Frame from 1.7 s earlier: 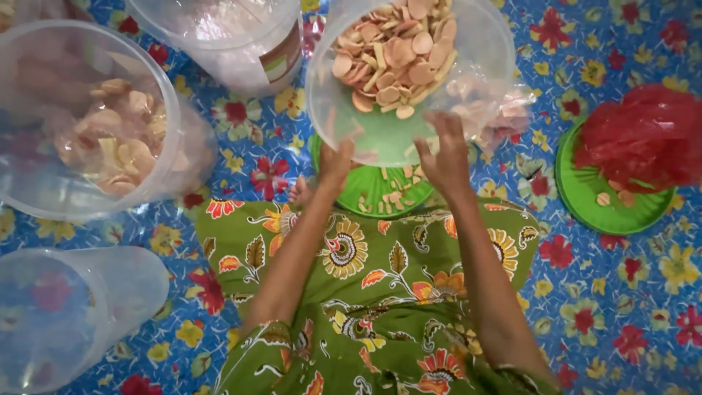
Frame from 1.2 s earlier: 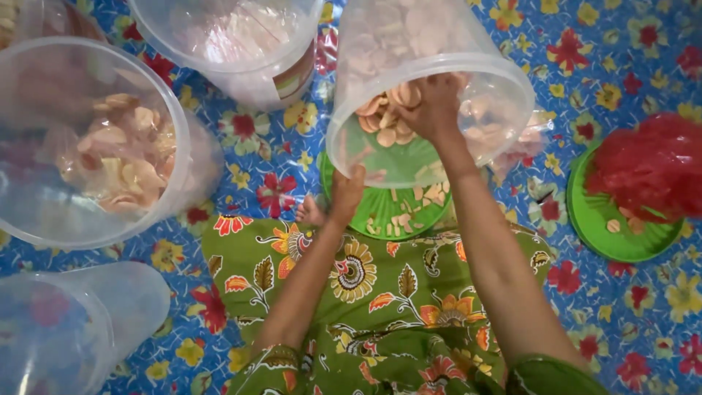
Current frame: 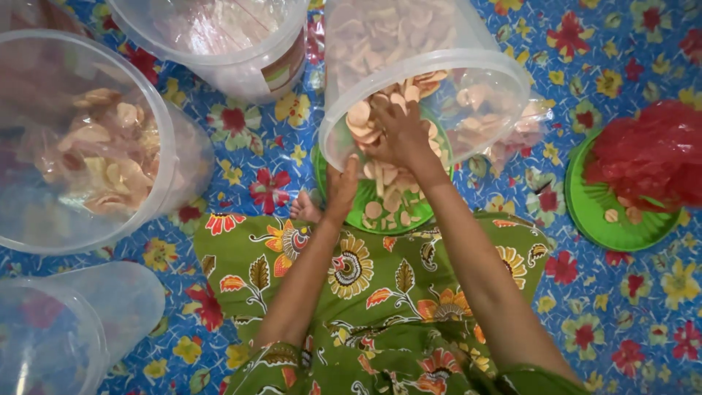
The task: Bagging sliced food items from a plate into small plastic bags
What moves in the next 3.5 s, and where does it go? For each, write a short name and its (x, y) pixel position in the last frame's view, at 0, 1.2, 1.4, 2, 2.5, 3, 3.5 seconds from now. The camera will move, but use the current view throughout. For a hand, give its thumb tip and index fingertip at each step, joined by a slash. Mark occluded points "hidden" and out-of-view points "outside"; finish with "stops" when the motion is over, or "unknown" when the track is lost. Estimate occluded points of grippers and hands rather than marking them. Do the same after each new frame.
clear plastic tub of crackers: (415, 77) (417, 37) (417, 25) (400, 49) stops
left hand: (356, 155)/(348, 144) (363, 80)/(353, 67) (383, 16)/(375, 24) (393, 125)/(364, 73) (386, 219)/(369, 164) (390, 230)/(382, 207) (375, 210)/(373, 206)
right hand: (363, 151)/(369, 116) (411, 197)/(415, 185) (424, 201)/(435, 186) (416, 214)/(441, 183) (397, 214)/(420, 173) (410, 234)/(424, 209) (405, 209)/(413, 195)

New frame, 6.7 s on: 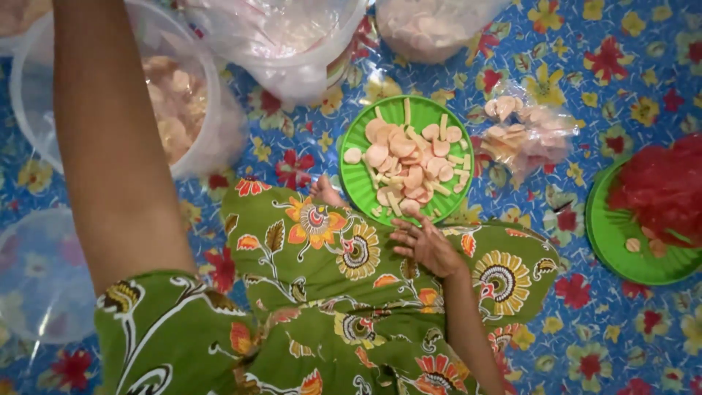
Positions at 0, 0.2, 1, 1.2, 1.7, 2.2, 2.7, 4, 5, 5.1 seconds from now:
small clear plastic bag: hidden hidden hidden hidden (289, 148) (385, 195) (380, 191) (391, 201) (392, 192) (392, 192)
right hand: (428, 228)/(408, 209) (424, 225)/(407, 208) (418, 226)/(406, 210) (416, 227)/(404, 210) (416, 227)/(405, 210) (413, 217)/(413, 207) (403, 217)/(405, 211) (420, 211)/(415, 204) (400, 211)/(402, 204) (402, 209)/(404, 202)

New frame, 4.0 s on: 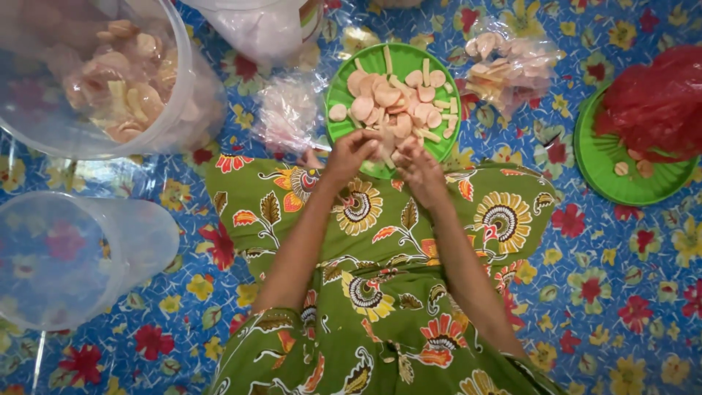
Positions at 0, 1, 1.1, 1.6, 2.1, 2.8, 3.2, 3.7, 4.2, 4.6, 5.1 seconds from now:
small clear plastic bag: (381, 146) (381, 140) (381, 140) (391, 154) (391, 156) (392, 156) (392, 154) (388, 148) (392, 149) (392, 135) (393, 144)
left hand: (377, 145)/(380, 137) (367, 135)/(364, 121) (364, 134)/(362, 121) (395, 155)/(388, 150) (392, 159)/(389, 152) (386, 158)/(379, 157) (389, 156)/(384, 155) (377, 145)/(381, 136) (391, 155)/(391, 137) (380, 140)/(377, 126) (380, 144)/(377, 129)
right hand: (411, 154)/(405, 148) (392, 157)/(392, 151) (393, 155)/(394, 150) (384, 160)/(387, 157) (384, 164)/(387, 162) (396, 159)/(399, 156) (396, 165)/(389, 164) (402, 160)/(395, 157) (398, 156)/(391, 148) (414, 125)/(420, 113) (417, 150)/(411, 143)

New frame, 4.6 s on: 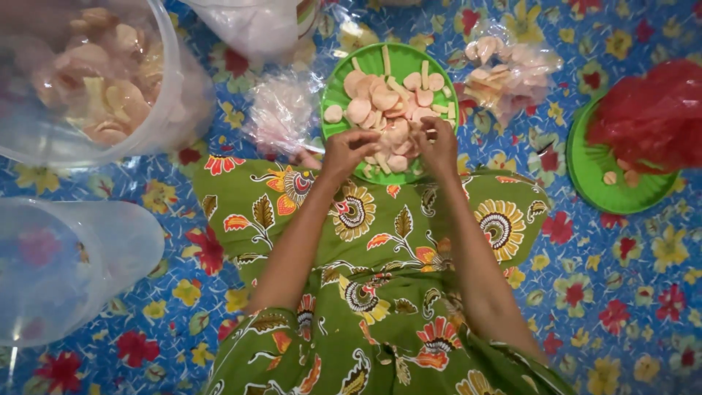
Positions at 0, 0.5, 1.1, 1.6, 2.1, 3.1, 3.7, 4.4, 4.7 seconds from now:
small clear plastic bag: (393, 143) (394, 152) (390, 158) (391, 157) (395, 150) (395, 154) (389, 159) stops
left hand: (381, 148)/(377, 134) (380, 153)/(378, 138) (384, 162)/(384, 144) (390, 167)/(390, 145) (388, 157)/(390, 140) (385, 154)/(385, 134) (388, 170)/(392, 141) (386, 159)/(381, 125) (391, 155)/(384, 122)
right hand: (414, 133)/(421, 120) (418, 159)/(412, 153) (397, 167)/(402, 154) (392, 163)/(399, 154) (412, 142)/(415, 140) (411, 154)/(416, 147) (398, 165)/(403, 152) (397, 164)/(407, 143) (391, 160)/(398, 145)

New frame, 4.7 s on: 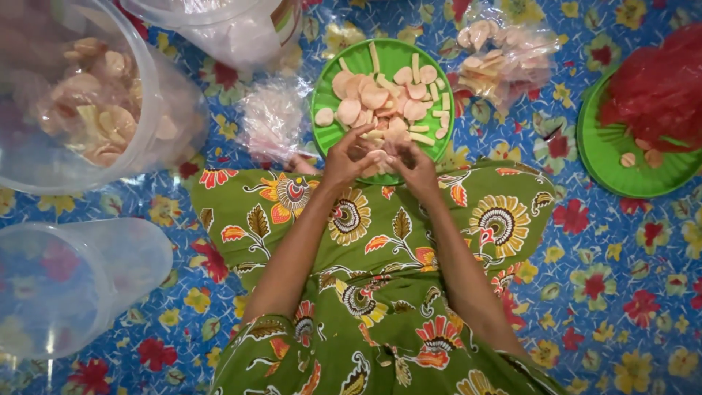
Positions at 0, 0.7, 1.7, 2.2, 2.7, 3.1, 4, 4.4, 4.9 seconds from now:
small clear plastic bag: (380, 158) (379, 161) (481, 48) (464, 40) stops
small clear plastic bag: hidden hidden hidden hidden hidden hidden (344, 138) (378, 157) (381, 159)
left hand: (383, 157)/(373, 123) (381, 151)/(380, 147) (315, 120)/(320, 114) (306, 130)/(307, 123) (293, 109)/(271, 89) (282, 107)/(277, 89) (320, 120)/(314, 125) (358, 144)/(351, 147) (365, 149)/(358, 150)
right hand: (385, 161)/(391, 145) (381, 160)/(383, 157) (489, 65)/(495, 53) (436, 144)/(438, 134) (431, 144)/(433, 136) (426, 141)/(428, 132) (394, 167)/(398, 150) (396, 165)/(396, 158) (399, 165)/(399, 159)

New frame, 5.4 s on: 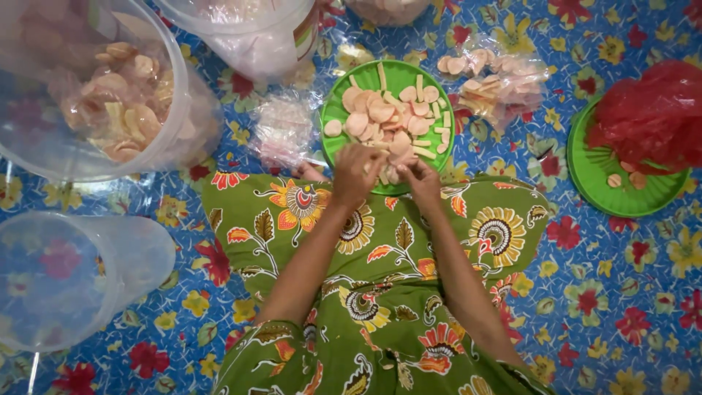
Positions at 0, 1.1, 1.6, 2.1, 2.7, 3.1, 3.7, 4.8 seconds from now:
small clear plastic bag: (389, 165) (395, 168) (387, 168) (390, 171) (389, 169) (392, 165) (390, 164) (331, 125)
left hand: (382, 160)/(379, 156) (395, 168)/(390, 167) (378, 162)/(378, 147) (386, 181)/(390, 160) (393, 181)/(392, 161) (396, 173)/(395, 155) (388, 171)/(386, 160) (328, 132)/(323, 127)
right hand: (397, 166)/(399, 166) (399, 171)/(391, 170) (405, 179)/(397, 176) (391, 187)/(393, 180) (393, 179)/(392, 171) (397, 173)/(392, 165) stops

